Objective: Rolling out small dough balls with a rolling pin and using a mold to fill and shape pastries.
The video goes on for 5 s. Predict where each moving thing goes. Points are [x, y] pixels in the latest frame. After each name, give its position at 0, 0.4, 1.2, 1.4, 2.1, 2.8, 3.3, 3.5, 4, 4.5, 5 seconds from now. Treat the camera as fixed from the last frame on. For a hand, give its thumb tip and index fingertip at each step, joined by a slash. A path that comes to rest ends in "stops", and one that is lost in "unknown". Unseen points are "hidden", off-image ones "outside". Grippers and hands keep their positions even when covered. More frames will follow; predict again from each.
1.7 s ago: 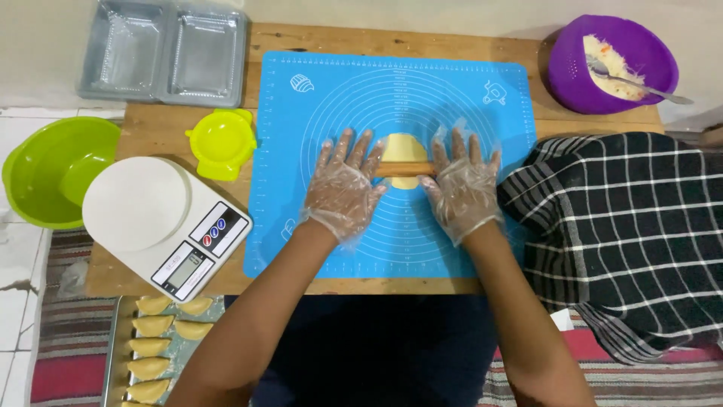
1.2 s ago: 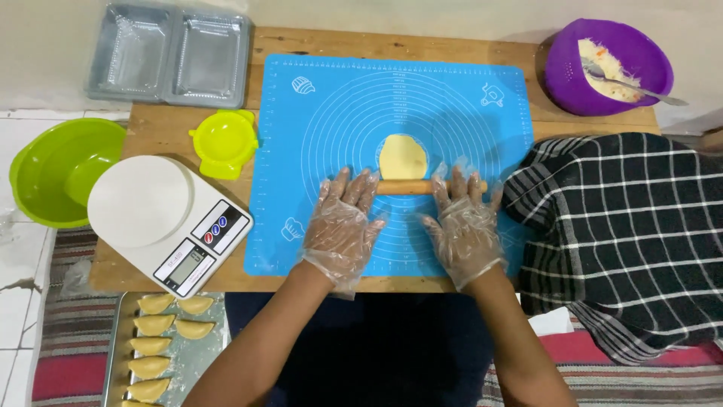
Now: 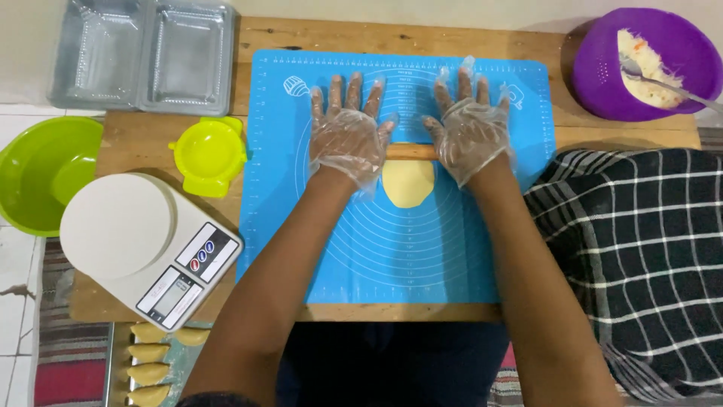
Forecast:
wooden rolling pin: [410, 151] [411, 173] [415, 204] [416, 209] [409, 150] [410, 173] [414, 199] [415, 211] [411, 171] [406, 148] [405, 179]
left hand: [392, 121]/[377, 78] [392, 173]/[382, 128] [389, 241]/[383, 196] [388, 252]/[384, 205] [387, 116]/[371, 83] [392, 173]/[382, 129] [389, 229]/[383, 183] [389, 257]/[381, 209] [391, 164]/[377, 127] [387, 114]/[372, 75] [389, 187]/[377, 141]
right hand: [426, 119]/[439, 80] [426, 162]/[442, 125] [433, 229]/[447, 181] [434, 238]/[447, 191] [422, 112]/[437, 76] [425, 162]/[442, 127] [429, 217]/[444, 171] [430, 240]/[443, 193] [416, 151]/[434, 115] [422, 114]/[431, 79] [422, 180]/[435, 140]

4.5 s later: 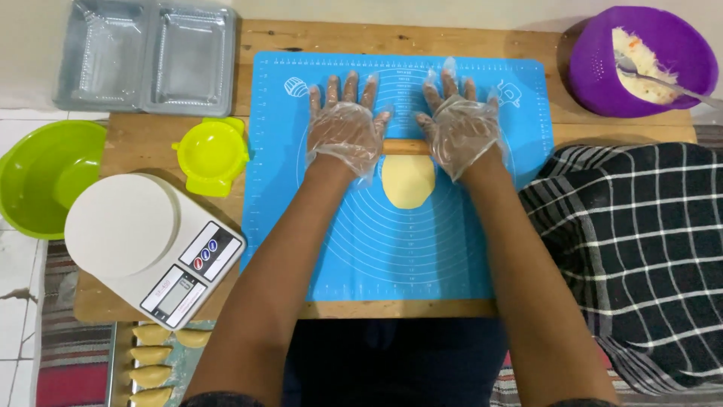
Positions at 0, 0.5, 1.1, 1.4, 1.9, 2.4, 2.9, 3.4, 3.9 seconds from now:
wooden rolling pin: [406, 147] [405, 177] [413, 202] [413, 207] [402, 152] [405, 172] [413, 206] [408, 175] [405, 158]
left hand: [386, 113]/[371, 75] [389, 184]/[377, 140] [391, 239]/[382, 192] [392, 254]/[382, 206] [382, 129]/[364, 100] [386, 173]/[373, 131] [391, 247]/[381, 198] [392, 177]/[374, 138] [388, 140]/[370, 105]
right hand: [421, 113]/[429, 79] [422, 178]/[434, 139] [428, 235]/[439, 187] [433, 240]/[438, 194] [415, 117]/[427, 88] [420, 163]/[437, 129] [427, 242]/[443, 193] [421, 168]/[438, 130] [418, 131]/[431, 103]

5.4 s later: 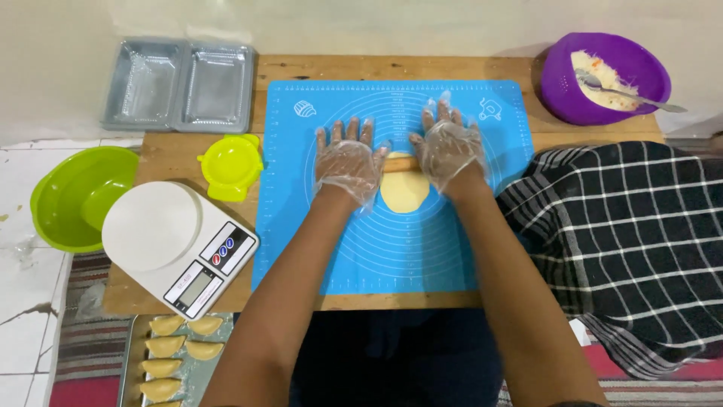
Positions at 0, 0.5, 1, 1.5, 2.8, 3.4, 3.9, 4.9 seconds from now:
wooden rolling pin: [400, 164] [407, 202] [410, 212] [426, 236] [495, 192] [464, 172] [446, 173] [432, 193]
left hand: [387, 148]/[367, 124] [391, 234]/[379, 191] [390, 255]/[380, 210] [364, 146]/[366, 127] [415, 181]/[414, 181] [424, 169]/[425, 164] [397, 170]/[403, 165] [357, 150]/[352, 127]
right hand: [408, 136]/[425, 113] [421, 228]/[434, 183] [431, 237]/[435, 204] [460, 243]/[449, 217] [460, 200]/[463, 198] [423, 194]/[434, 183] [422, 195]/[431, 192] [439, 200]/[439, 183]

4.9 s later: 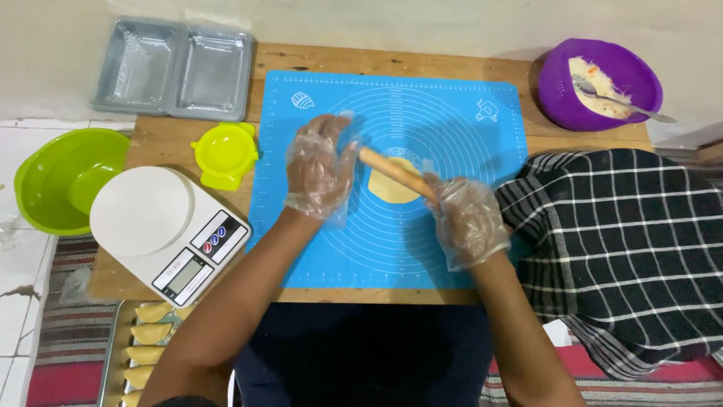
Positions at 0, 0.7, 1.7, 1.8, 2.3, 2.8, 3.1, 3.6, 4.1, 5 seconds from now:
wooden rolling pin: [427, 190] [399, 178] [392, 166] [392, 174] [393, 196] [398, 200] [394, 175] [390, 153] [393, 173] [402, 201]
left hand: [355, 144]/[352, 120] [366, 156]/[349, 134] [369, 138]/[367, 110] [366, 153]/[368, 125] [364, 201]/[361, 163] [380, 202]/[350, 172] [366, 146]/[338, 124] [361, 103]/[337, 79] [374, 152]/[362, 120] [380, 213]/[369, 175]
right hand: [434, 197]/[435, 181] [427, 151]/[442, 127] [417, 140]/[436, 107] [414, 152]/[435, 124] [415, 204]/[435, 174] [420, 214]/[426, 179] [412, 154]/[417, 125] [404, 114]/[413, 85] [411, 157]/[421, 127] [419, 221]/[433, 182]

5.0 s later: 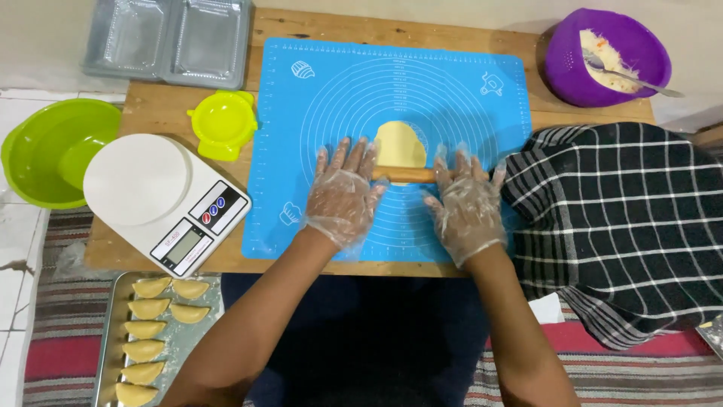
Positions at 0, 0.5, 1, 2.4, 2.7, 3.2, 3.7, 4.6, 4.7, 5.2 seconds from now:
wooden rolling pin: [406, 175] [399, 134] [400, 120] [404, 180] [405, 175] [395, 126] [382, 100] [524, 134] [522, 138] [499, 155]
flat piece of dough: [400, 153] [400, 153] [400, 153] [400, 153] [400, 153] [400, 153] [400, 153] [397, 153] [398, 154] [417, 155]
left hand: [384, 186]/[373, 148] [380, 96]/[366, 68] [378, 63]/[364, 35] [382, 213]/[378, 170] [384, 199]/[377, 158] [381, 84]/[367, 56] [320, 41]/[321, 30] [386, 119]/[386, 119] [386, 121]/[385, 125] [420, 139]/[423, 132]
right hand: [422, 197]/[437, 157] [415, 100]/[428, 72] [415, 75]/[428, 46] [419, 219]/[435, 175] [419, 200]/[433, 159] [411, 93]/[421, 65] [406, 100]/[416, 87] [483, 146]/[485, 142] [482, 149]/[482, 145] [458, 156]/[463, 155]

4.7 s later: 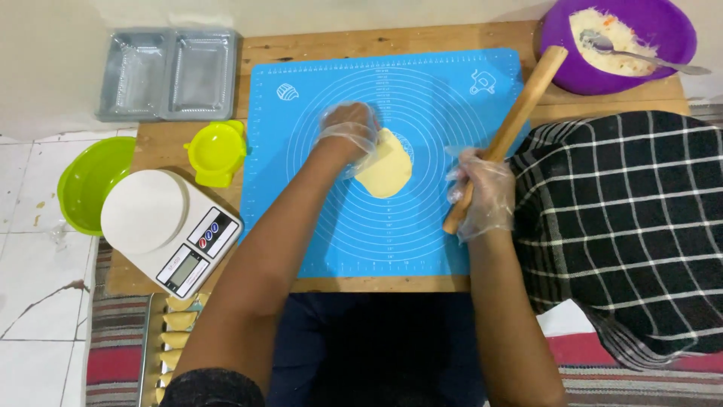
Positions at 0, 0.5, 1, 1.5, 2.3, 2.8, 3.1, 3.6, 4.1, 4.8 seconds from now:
wooden rolling pin: [505, 140] [482, 160] [452, 151] [458, 141] [414, 139] [388, 147] [386, 149] [382, 168] [387, 182] [387, 150]
flat piece of dough: [383, 165] [385, 170] [398, 153] [398, 149] [376, 166] stops
left hand: [369, 133]/[371, 137] [388, 153]/[395, 144] [400, 127]/[402, 120] [385, 123]/[387, 120] [319, 142]/[307, 128] [366, 110]/[356, 81] [366, 132]/[360, 105] [359, 174]/[358, 139] [358, 205]/[360, 171] [356, 117]/[346, 90]
right hand: [463, 155]/[465, 150] [436, 165]/[445, 162] [421, 160]/[421, 153] [420, 157]/[428, 152] [413, 151]/[415, 133] [410, 121]/[415, 93] [408, 124]/[417, 90] [408, 163]/[412, 132] [418, 194]/[419, 157] [416, 124]/[427, 90]

